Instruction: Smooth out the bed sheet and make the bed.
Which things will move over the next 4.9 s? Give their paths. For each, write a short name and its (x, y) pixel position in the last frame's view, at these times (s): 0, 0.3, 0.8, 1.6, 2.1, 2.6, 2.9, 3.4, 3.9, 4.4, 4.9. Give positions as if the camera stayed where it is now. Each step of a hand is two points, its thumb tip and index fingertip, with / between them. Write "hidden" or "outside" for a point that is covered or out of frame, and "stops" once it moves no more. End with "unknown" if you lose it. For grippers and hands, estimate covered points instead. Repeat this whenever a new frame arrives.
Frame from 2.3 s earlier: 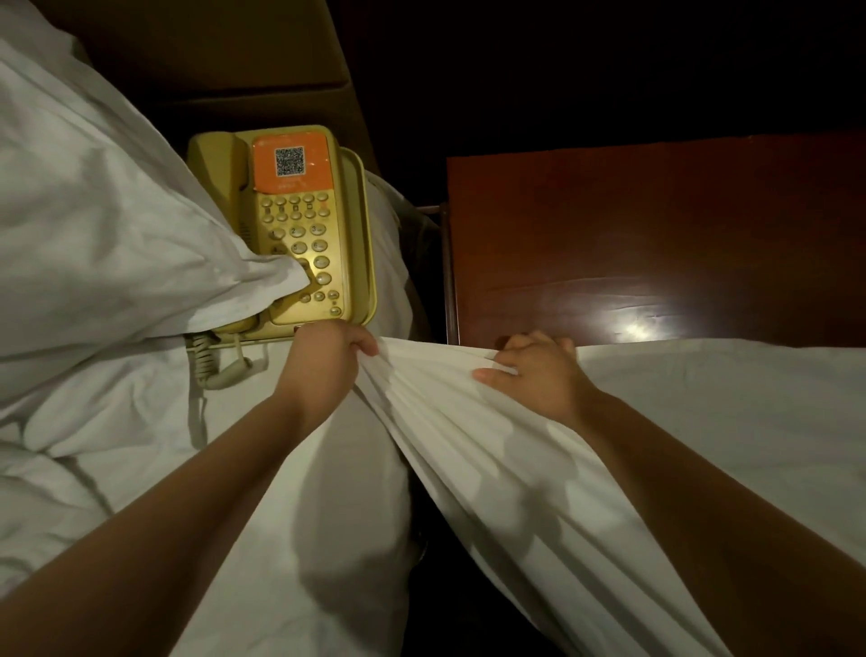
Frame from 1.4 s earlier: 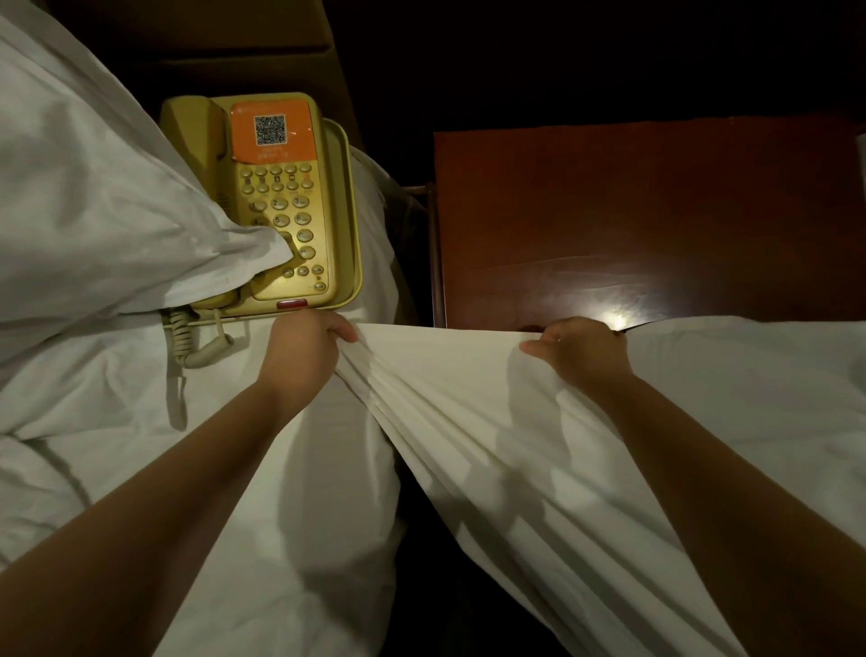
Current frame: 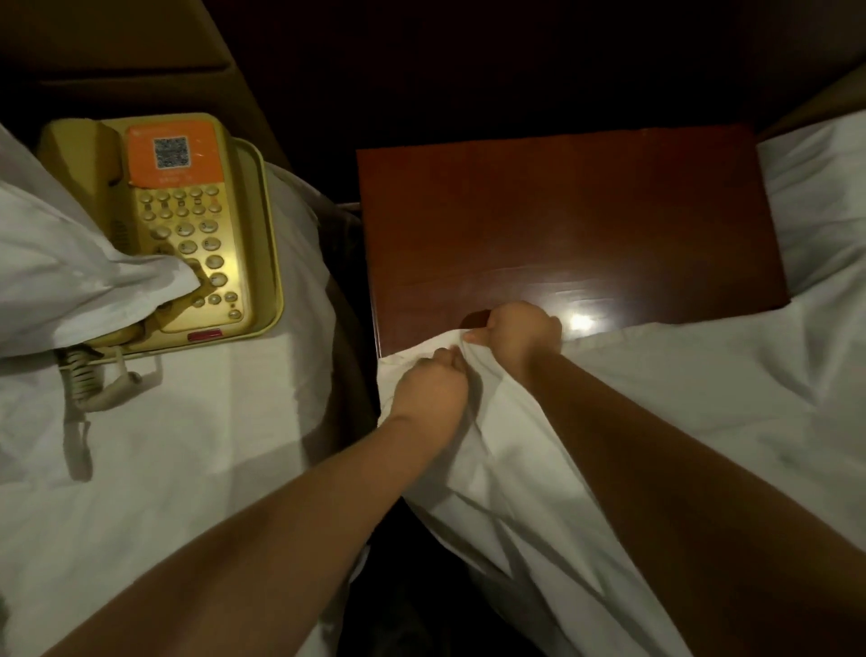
white bed sheet: (595, 461) (642, 458) (669, 488) (627, 440) (652, 456) (657, 445) (652, 437) (650, 425) (663, 422) stops
left hand: (438, 370)/(450, 329) (445, 369)/(445, 325) (420, 371)/(437, 320) (381, 346)/(383, 309) (384, 347)/(385, 327) (398, 351)/(388, 315) (390, 347)/(373, 318) (375, 336)/(368, 307) (396, 341)/(376, 314) (388, 330)/(379, 291) (393, 325)/(389, 285)
right hand: (468, 321)/(489, 333) (500, 363)/(514, 360) (600, 373)/(619, 402) (548, 285)/(552, 296) (630, 345)/(631, 365) (670, 244)/(670, 267) (628, 265)/(635, 280) (630, 273)/(645, 264) (632, 281)/(654, 286) (658, 268)/(654, 263) (646, 277)/(631, 267)

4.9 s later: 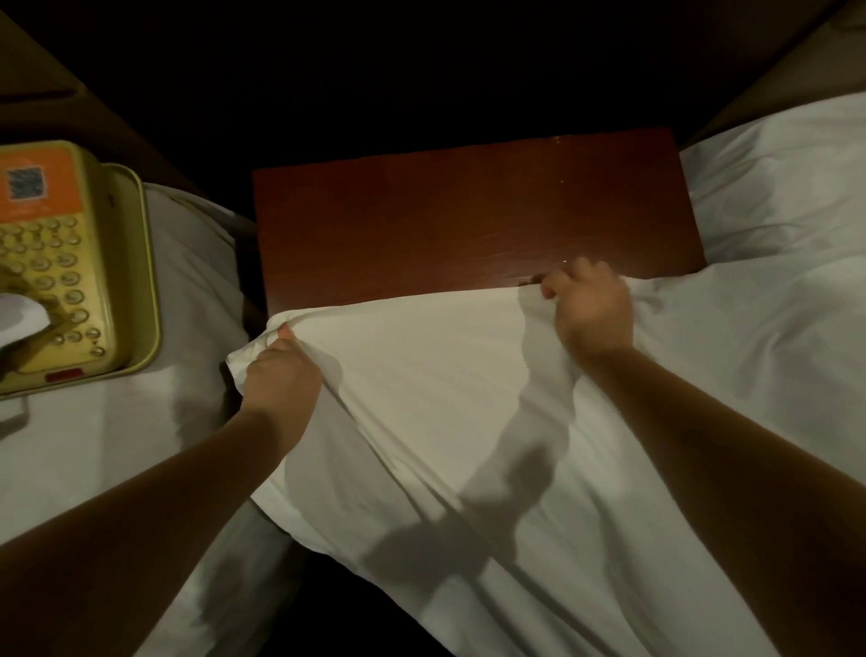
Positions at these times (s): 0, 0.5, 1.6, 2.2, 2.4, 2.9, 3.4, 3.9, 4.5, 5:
white bed sheet: (568, 447) (550, 441) (733, 424) (706, 427) (683, 419) (685, 427) (688, 422) (705, 434) (690, 414) (681, 404)
left hand: (291, 353)/(288, 310) (277, 351)/(277, 312) (508, 323)/(547, 286) (443, 337)/(483, 302) (421, 332)/(456, 297) (417, 326)/(449, 296) (420, 327)/(449, 295) (421, 326)/(451, 296) (418, 323)/(446, 290) (430, 314)/(445, 292)
right hand: (562, 292)/(550, 281) (470, 292)/(503, 295) (636, 364)/(643, 344) (629, 327)/(624, 315) (602, 309)/(590, 306) (649, 341)/(648, 333) (620, 320)/(611, 304) (759, 401)/(746, 360) (692, 283)/(708, 278) (701, 275)/(711, 282)

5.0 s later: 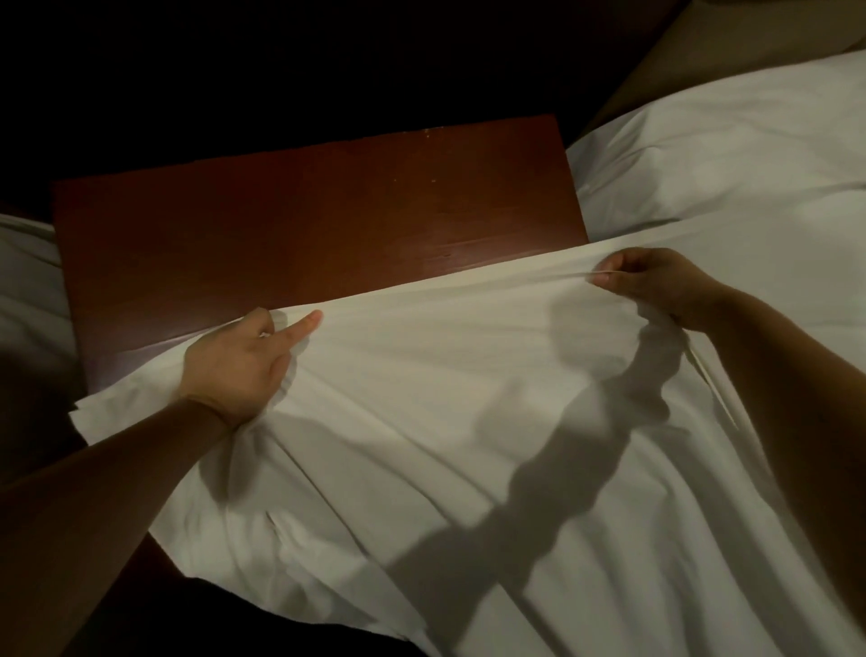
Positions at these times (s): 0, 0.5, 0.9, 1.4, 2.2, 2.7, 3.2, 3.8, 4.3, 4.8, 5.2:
white bed sheet: (562, 427) (556, 420) (560, 419) (564, 424) (567, 425) (671, 386) (770, 410) (810, 440) (863, 461) (844, 459) (776, 413)
left hand: (284, 343)/(311, 313) (285, 344)/(311, 315) (285, 343)/(312, 315) (287, 347)/(312, 317) (285, 347)/(314, 316) (517, 285)/(544, 252) (535, 299)/(550, 263) (512, 303)/(532, 270) (512, 300)/(533, 270) (509, 299)/(532, 270) (517, 298)/(529, 278)
right hand: (586, 281)/(596, 288) (572, 246)/(588, 249) (569, 248)/(587, 259) (563, 253)/(574, 261) (556, 281)/(552, 263) (547, 310)/(542, 267) (644, 340)/(631, 315) (712, 397)/(717, 385) (770, 414)/(763, 404) outside/(863, 325) (780, 228)/(762, 239)

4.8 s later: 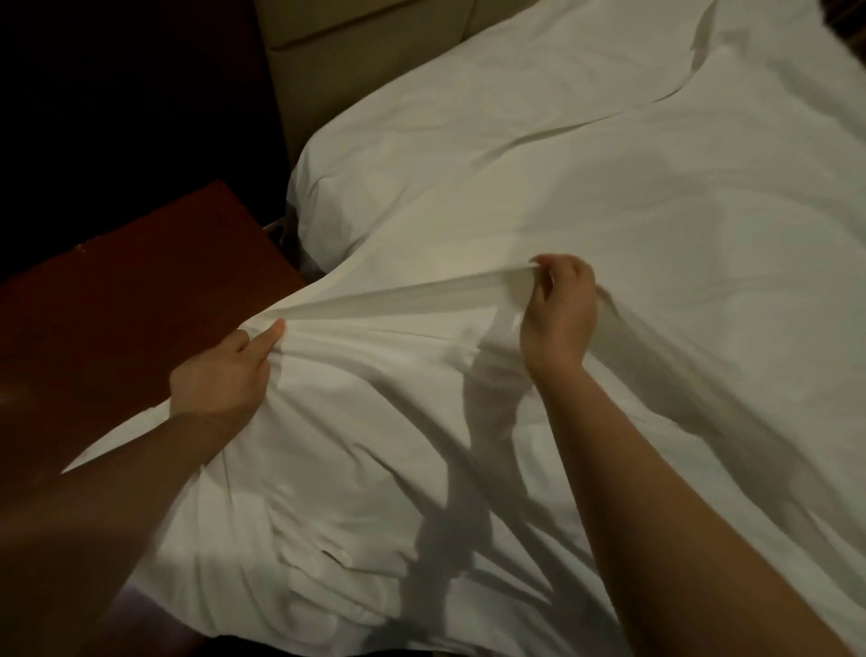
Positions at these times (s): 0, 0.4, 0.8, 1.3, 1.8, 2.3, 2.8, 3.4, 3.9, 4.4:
white bed sheet: (568, 379) (522, 359) (520, 345) (512, 332) (510, 340) (516, 345) (500, 356) (520, 356) (525, 343) (512, 339)
left hand: (261, 363)/(274, 325) (263, 361)/(274, 334) (258, 354)/(274, 332) (262, 354)/(273, 329) (264, 355)/(272, 331) (264, 360)/(273, 332) (252, 365)/(269, 340) stops
right hand: (547, 273)/(536, 264) (463, 202)/(463, 215) (474, 231)/(472, 215) (458, 176)/(459, 185) (474, 168)/(477, 182) (507, 207)/(514, 191) (479, 236)/(480, 225) (550, 203)/(564, 179) (574, 158)/(564, 152) (512, 161)/(513, 144)

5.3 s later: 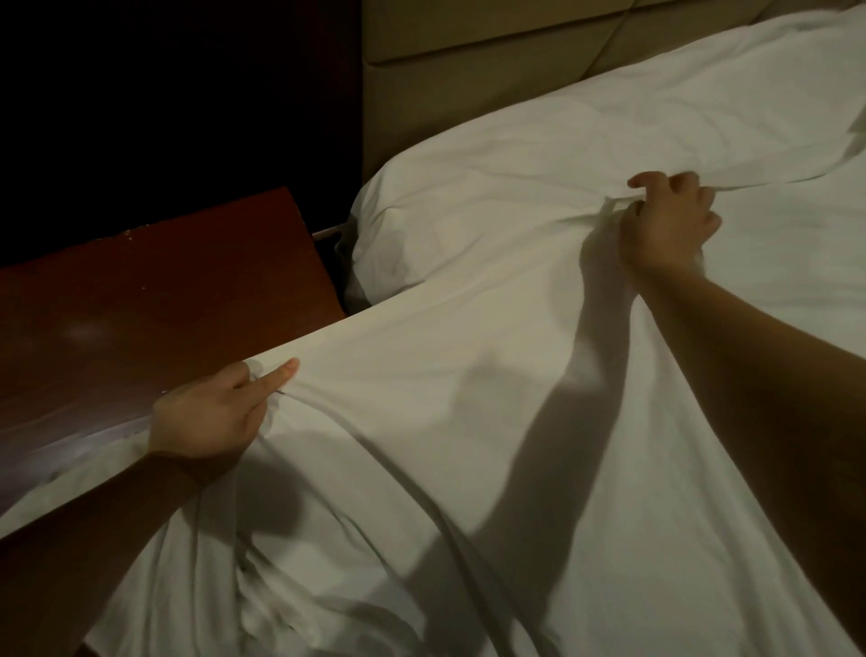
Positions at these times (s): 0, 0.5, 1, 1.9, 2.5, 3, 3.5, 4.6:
white bed sheet: (555, 433) (557, 421) (558, 419) (544, 432) (664, 362) (695, 381) (694, 360) (721, 422)
left hand: (268, 395)/(290, 367) (265, 394)/(291, 363) (263, 393)/(289, 359) (262, 393)/(288, 354) (516, 287)/(557, 236) (482, 312)/(525, 272) (479, 317)/(526, 272) (506, 286)/(528, 260)
right hand: (644, 200)/(639, 179) (627, 176)/(618, 174) (590, 215)/(596, 196) (531, 259)/(543, 228) (531, 272)/(537, 228) (700, 314)/(766, 292) (749, 196)/(736, 182) (776, 415)/(766, 418)

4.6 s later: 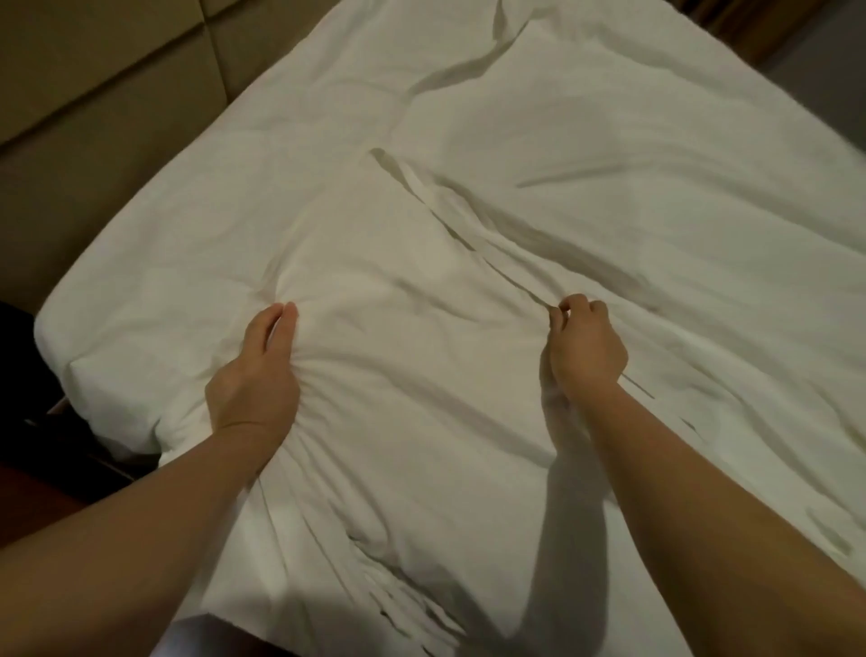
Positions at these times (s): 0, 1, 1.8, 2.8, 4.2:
white bed sheet: (528, 345) (516, 269) (479, 259) (499, 268) (489, 242)
left hand: (273, 344)/(280, 305) (280, 361)/(284, 319) (282, 353)/(285, 310) (311, 304)/(332, 261) (366, 292)/(389, 226)
right hand: (567, 308)/(566, 312) (489, 91)/(491, 72) (417, 65)/(415, 48) (391, 199)/(393, 160) (372, 135)/(377, 130)

